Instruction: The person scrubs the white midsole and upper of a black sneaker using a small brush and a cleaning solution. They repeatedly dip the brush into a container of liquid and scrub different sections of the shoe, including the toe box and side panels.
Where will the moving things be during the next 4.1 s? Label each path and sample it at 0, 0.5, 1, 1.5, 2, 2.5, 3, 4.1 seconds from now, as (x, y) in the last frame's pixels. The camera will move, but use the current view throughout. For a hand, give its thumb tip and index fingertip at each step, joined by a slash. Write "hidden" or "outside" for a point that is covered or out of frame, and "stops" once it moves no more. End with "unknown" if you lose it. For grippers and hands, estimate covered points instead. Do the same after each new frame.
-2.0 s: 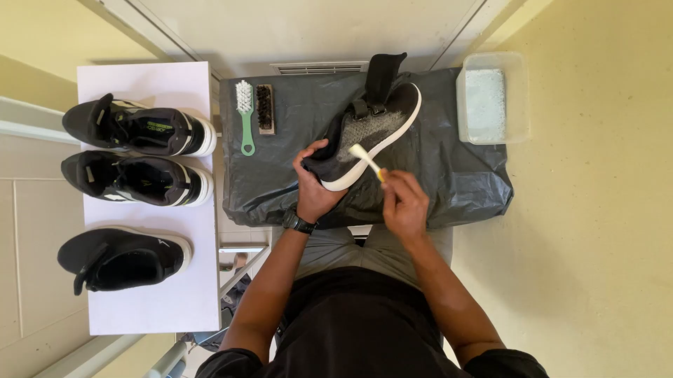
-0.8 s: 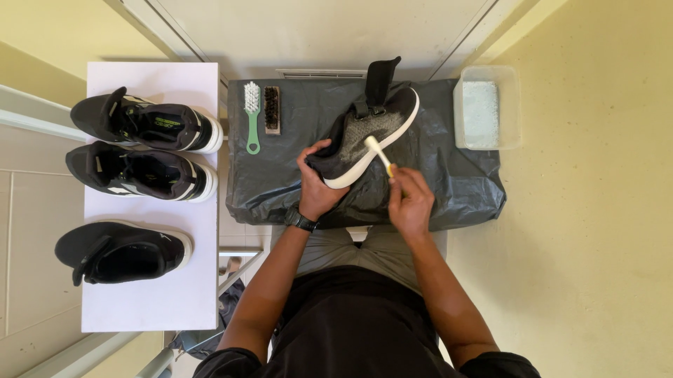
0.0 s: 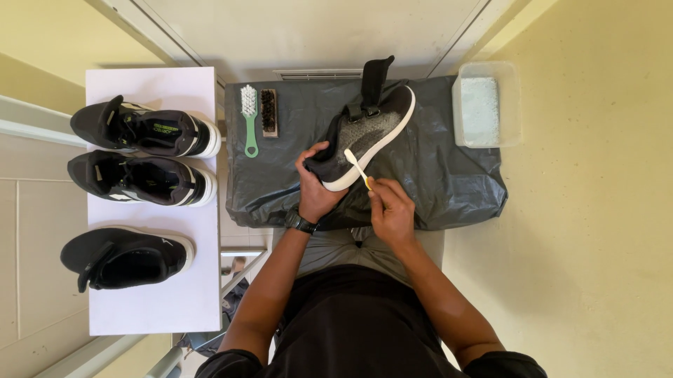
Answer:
white and yellow toothbrush: (363, 174) (360, 184) (404, 141) (377, 171) (403, 152) (414, 138) (406, 145) (392, 154)
right hand: (372, 190)/(367, 183) (368, 197)/(365, 191) (409, 159)/(406, 151) (384, 186)/(379, 180) (415, 168)/(405, 157) (426, 155)/(418, 146) (412, 162)/(408, 153) (398, 170)/(393, 165)

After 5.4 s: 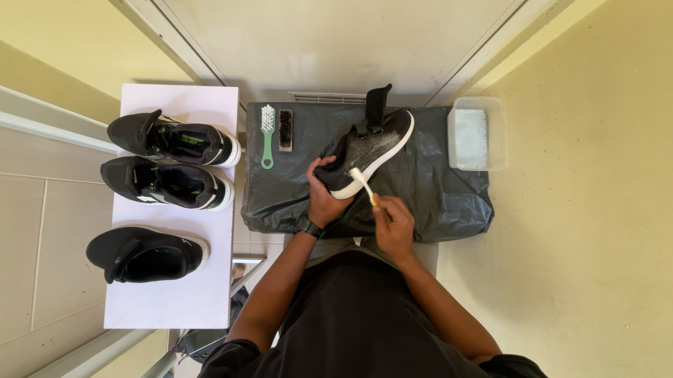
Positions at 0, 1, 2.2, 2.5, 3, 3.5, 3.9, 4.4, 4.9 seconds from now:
white and yellow toothbrush: (369, 191) (363, 203) (366, 201) (386, 182) (419, 151) (377, 185) (365, 203) (392, 177) (364, 203)
left hand: (356, 189)/(319, 159) (355, 190)/(319, 159) (356, 191)/(321, 161) (356, 191)/(323, 163) (358, 192)/(325, 167) stops
right hand: (375, 204)/(373, 201) (370, 213)/(365, 208) (375, 211)/(369, 205) (393, 195)/(388, 188) (425, 166)/(421, 158) (383, 198)/(380, 195) (372, 214)/(369, 209) (397, 191)/(394, 186) (371, 214)/(367, 209)

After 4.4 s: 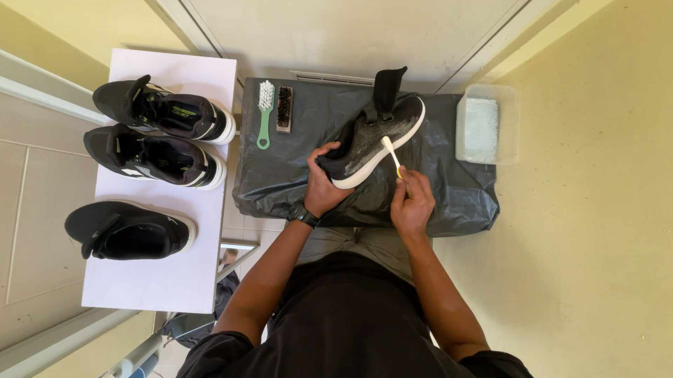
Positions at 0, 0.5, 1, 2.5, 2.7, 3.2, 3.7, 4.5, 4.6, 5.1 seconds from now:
white and yellow toothbrush: (396, 163) (364, 189) (370, 176) (374, 184) (393, 171) (365, 189) (379, 163) (374, 173) (373, 177) (380, 145)
right hand: (401, 179)/(398, 173) (371, 201)/(367, 195) (380, 186)/(374, 182) (386, 194)/(379, 191) (404, 182)/(399, 180) (382, 195)/(373, 195) (391, 172)/(386, 171) (386, 184)/(380, 182) (389, 185)/(380, 184) (396, 153)/(388, 152)

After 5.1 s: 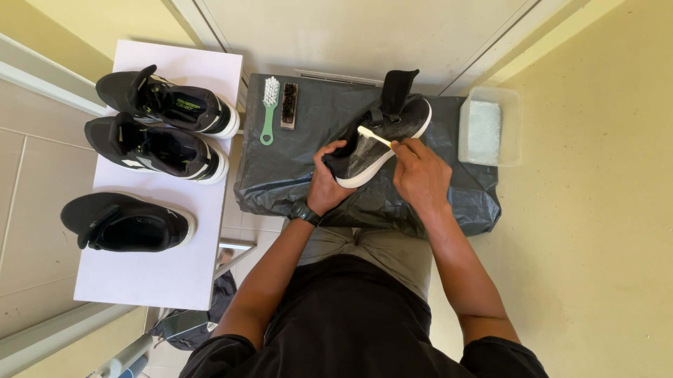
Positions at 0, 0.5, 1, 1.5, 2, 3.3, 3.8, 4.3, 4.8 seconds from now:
white and yellow toothbrush: (386, 143) (384, 145) (394, 162) (386, 137) (381, 157) (378, 156) (384, 140) (384, 150) (387, 150)
right hand: (402, 151)/(393, 150) (399, 154)/(390, 152) (407, 173)/(401, 170) (397, 146)/(392, 140) (391, 170)/(387, 163) (390, 164)/(384, 161) (396, 149)/(390, 146) (396, 158)/(389, 156) (399, 160)/(393, 156)

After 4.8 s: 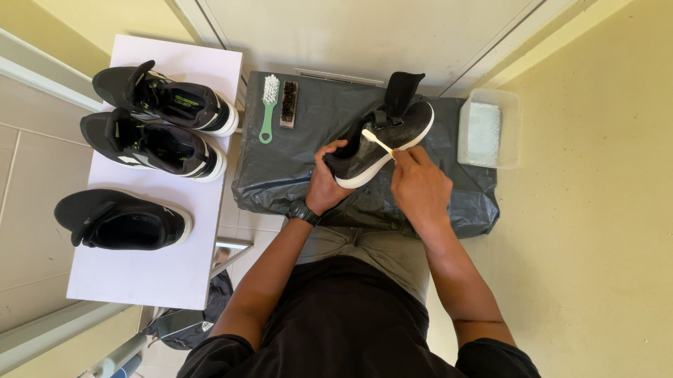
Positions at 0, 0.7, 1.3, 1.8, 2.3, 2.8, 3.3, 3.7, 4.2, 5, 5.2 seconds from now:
white and yellow toothbrush: (388, 149) (384, 145) (385, 155) (381, 138) (376, 176) (376, 164) (376, 159) (366, 182) (365, 192) (378, 159) (369, 177)
right hand: (400, 159)/(394, 155) (396, 154)/(390, 151) (396, 167)/(391, 162) (391, 148)/(386, 143) (390, 190)/(381, 184) (386, 175)/(380, 171) (384, 173)/(381, 166) (377, 194)/(372, 189) (378, 202)/(371, 196) (386, 170)/(384, 167) (378, 188)/(374, 183)

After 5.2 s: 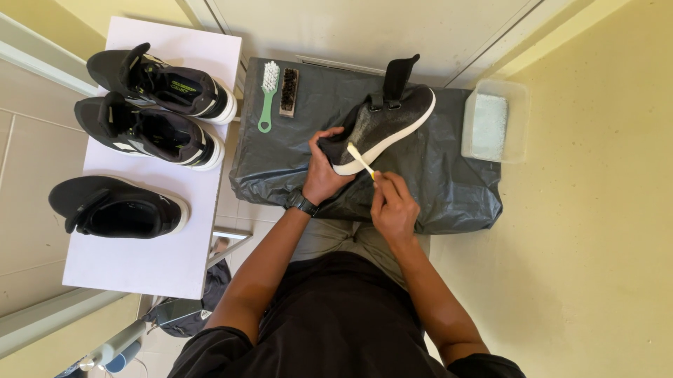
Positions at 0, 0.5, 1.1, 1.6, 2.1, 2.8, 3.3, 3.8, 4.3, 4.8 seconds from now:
white and yellow toothbrush: (369, 169) (365, 176) (420, 136) (378, 168) (405, 151) (395, 153) (382, 160) (411, 135) (377, 162) (396, 149)
right hand: (378, 181)/(373, 176) (374, 186)/(370, 183) (423, 150)/(423, 147) (384, 182)/(382, 181) (409, 165)/(408, 161) (401, 170)/(398, 165) (388, 174)/(387, 171) (416, 151)/(415, 144) (382, 175)/(381, 172) (401, 162)/(400, 157)

